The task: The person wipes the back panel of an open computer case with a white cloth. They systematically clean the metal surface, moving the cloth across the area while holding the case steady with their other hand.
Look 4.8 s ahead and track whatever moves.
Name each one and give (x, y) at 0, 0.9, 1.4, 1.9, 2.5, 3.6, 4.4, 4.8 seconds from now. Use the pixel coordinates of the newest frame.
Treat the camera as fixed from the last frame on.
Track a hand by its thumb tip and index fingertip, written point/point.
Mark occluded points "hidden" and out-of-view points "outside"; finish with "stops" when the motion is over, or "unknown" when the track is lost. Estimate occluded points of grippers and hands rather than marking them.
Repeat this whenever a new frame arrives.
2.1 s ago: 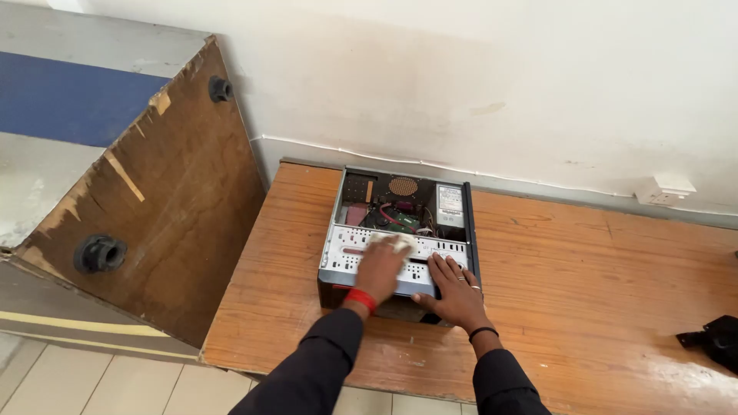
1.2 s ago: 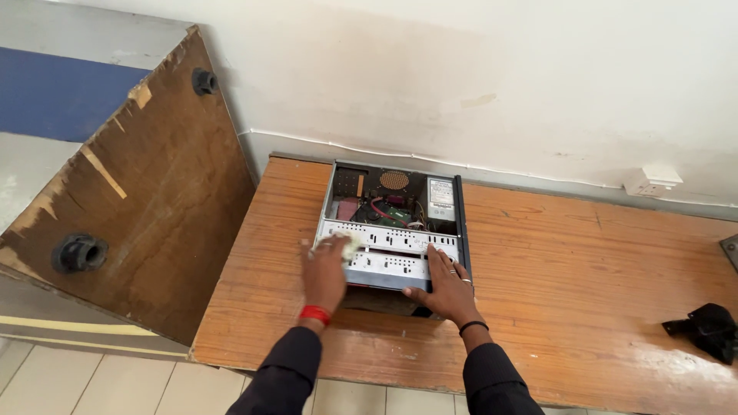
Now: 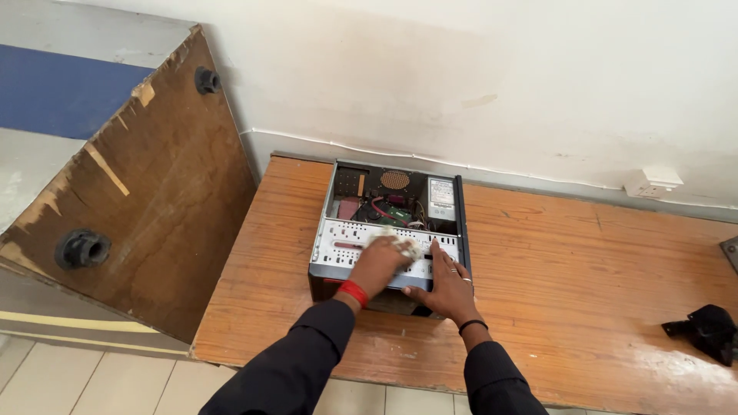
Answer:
white cloth: (404, 247) (366, 227) (412, 256) (406, 262) (441, 243) (408, 273) (361, 309) (364, 310)
left hand: (399, 258)/(409, 257) (370, 241)/(384, 231) (400, 270)/(420, 250) (393, 284)/(371, 239) (387, 301)/(373, 239) (372, 298)/(373, 237) (375, 275)/(377, 243) (371, 274)/(378, 246)
right hand: (403, 291)/(437, 240) (403, 291)/(434, 245) (408, 292)/(428, 239) (404, 292)/(422, 256) (441, 261)/(450, 229) (413, 296)/(412, 269) (359, 306)/(363, 303) (368, 311)/(372, 307)

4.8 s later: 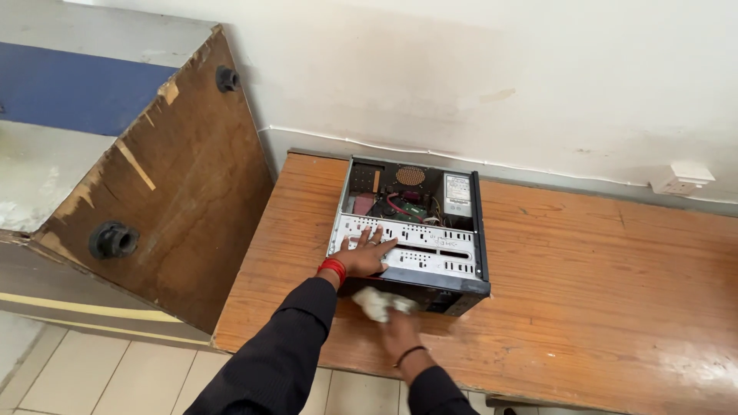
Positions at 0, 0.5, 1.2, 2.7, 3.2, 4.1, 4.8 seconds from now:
white cloth: (379, 303) (384, 299) (467, 239) (401, 244) (446, 240) (429, 243) (447, 237)
left hand: (386, 267)/(393, 240) (393, 265)/(395, 241) (398, 272)/(396, 242) (389, 293)/(382, 230) (389, 299)/(392, 242) (377, 300)/(392, 242) (379, 297)/(393, 240)
right hand: (383, 305)/(387, 301) (388, 300)/(391, 294) (461, 254)/(476, 237) (416, 270)/(407, 245) (446, 269)/(449, 244) (432, 277)/(438, 246) (446, 261)/(451, 236)

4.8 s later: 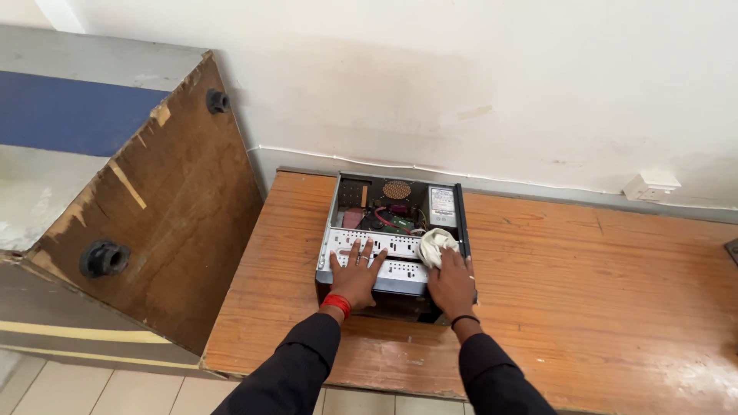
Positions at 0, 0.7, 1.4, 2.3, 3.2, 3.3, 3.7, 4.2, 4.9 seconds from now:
white cloth: (437, 246) (447, 247) (386, 260) (344, 217) (396, 251) (373, 240) (376, 236) (354, 232) (386, 243)
left hand: (373, 307)/(385, 250) (389, 305)/(381, 243) (390, 272)/(380, 252) (332, 227)/(335, 209) (390, 263)/(393, 239) (369, 252)/(367, 234) (371, 249)/(367, 224) (356, 243)/(345, 223) (376, 254)/(377, 232)
right hand: (437, 268)/(440, 244) (449, 271)/(449, 248) (399, 283)/(413, 245) (401, 282)/(405, 257) (399, 300)/(408, 257) (397, 300)/(406, 256) (400, 300)/(408, 256) (399, 301)/(409, 257) (399, 302)/(422, 250)

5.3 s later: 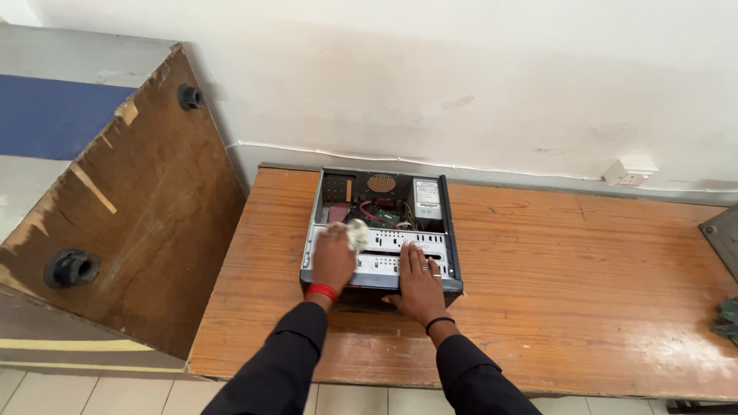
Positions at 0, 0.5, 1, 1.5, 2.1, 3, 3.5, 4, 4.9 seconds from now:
white cloth: (354, 235) (385, 252) (413, 249) (376, 247) (426, 246) (399, 247) (428, 253) (383, 252) (454, 219)
left hand: (349, 249)/(343, 228) (383, 271)/(371, 232) (367, 263)/(358, 237) (364, 263)/(358, 236) (362, 261)/(360, 235) (360, 259)/(356, 234) stops
right hand: (386, 299)/(407, 244) (378, 295)/(397, 246) (418, 265)/(427, 251) (382, 264)/(376, 243) (431, 264)/(426, 241) (405, 264)/(396, 239) (431, 265)/(424, 255) (391, 267)/(382, 250) (464, 226)/(460, 209)

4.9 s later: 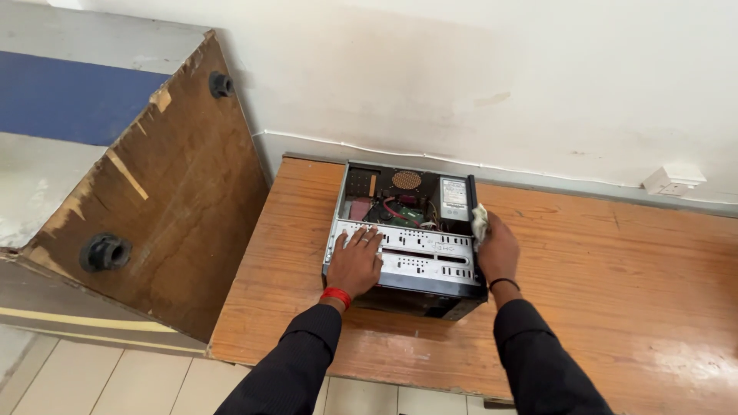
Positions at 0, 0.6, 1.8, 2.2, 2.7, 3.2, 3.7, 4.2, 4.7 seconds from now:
white cloth: (480, 222) (446, 253) (400, 254) (441, 258) stops
left hand: (378, 256)/(378, 234) (378, 256)/(378, 235) (371, 257)/(376, 239) (370, 257)/(375, 240) (371, 250)/(367, 222) (233, 371)/(246, 235) (297, 251)/(311, 187) (414, 294)/(421, 227) (386, 258)/(374, 237)
right hand: (490, 231)/(486, 212) (435, 267)/(429, 254) (410, 260)/(407, 243) (451, 263)/(446, 246) (453, 260)/(449, 244) (451, 258)/(447, 242) stops

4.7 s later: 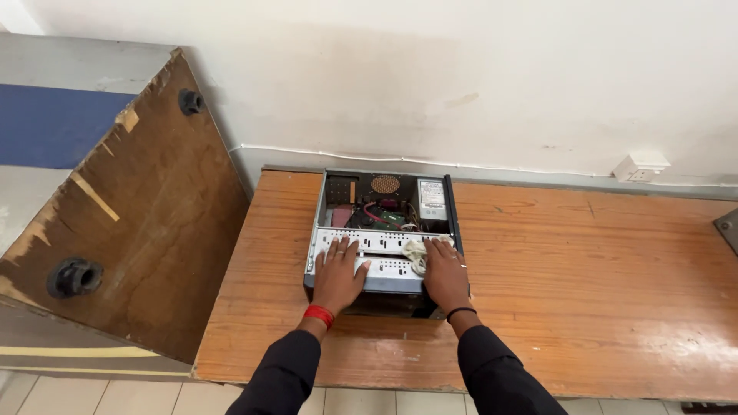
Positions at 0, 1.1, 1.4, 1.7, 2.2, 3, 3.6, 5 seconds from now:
white cloth: (419, 254) (380, 252) (441, 258) (456, 247) (374, 251) (371, 257) (345, 241) (300, 270)
left hand: (367, 261)/(354, 240) (361, 258)/(356, 234) (360, 258)/(357, 234) (371, 266)/(359, 237) (372, 270)/(358, 231) (378, 274)/(367, 233) (346, 253)/(338, 243) (299, 269)/(300, 258)
right hand: (428, 257)/(427, 240) (381, 264)/(368, 253) (449, 272)/(430, 255) (458, 260)/(451, 238) (385, 272)/(369, 254) (378, 272)/(383, 215) (389, 295)/(398, 259) (389, 295)/(399, 255)

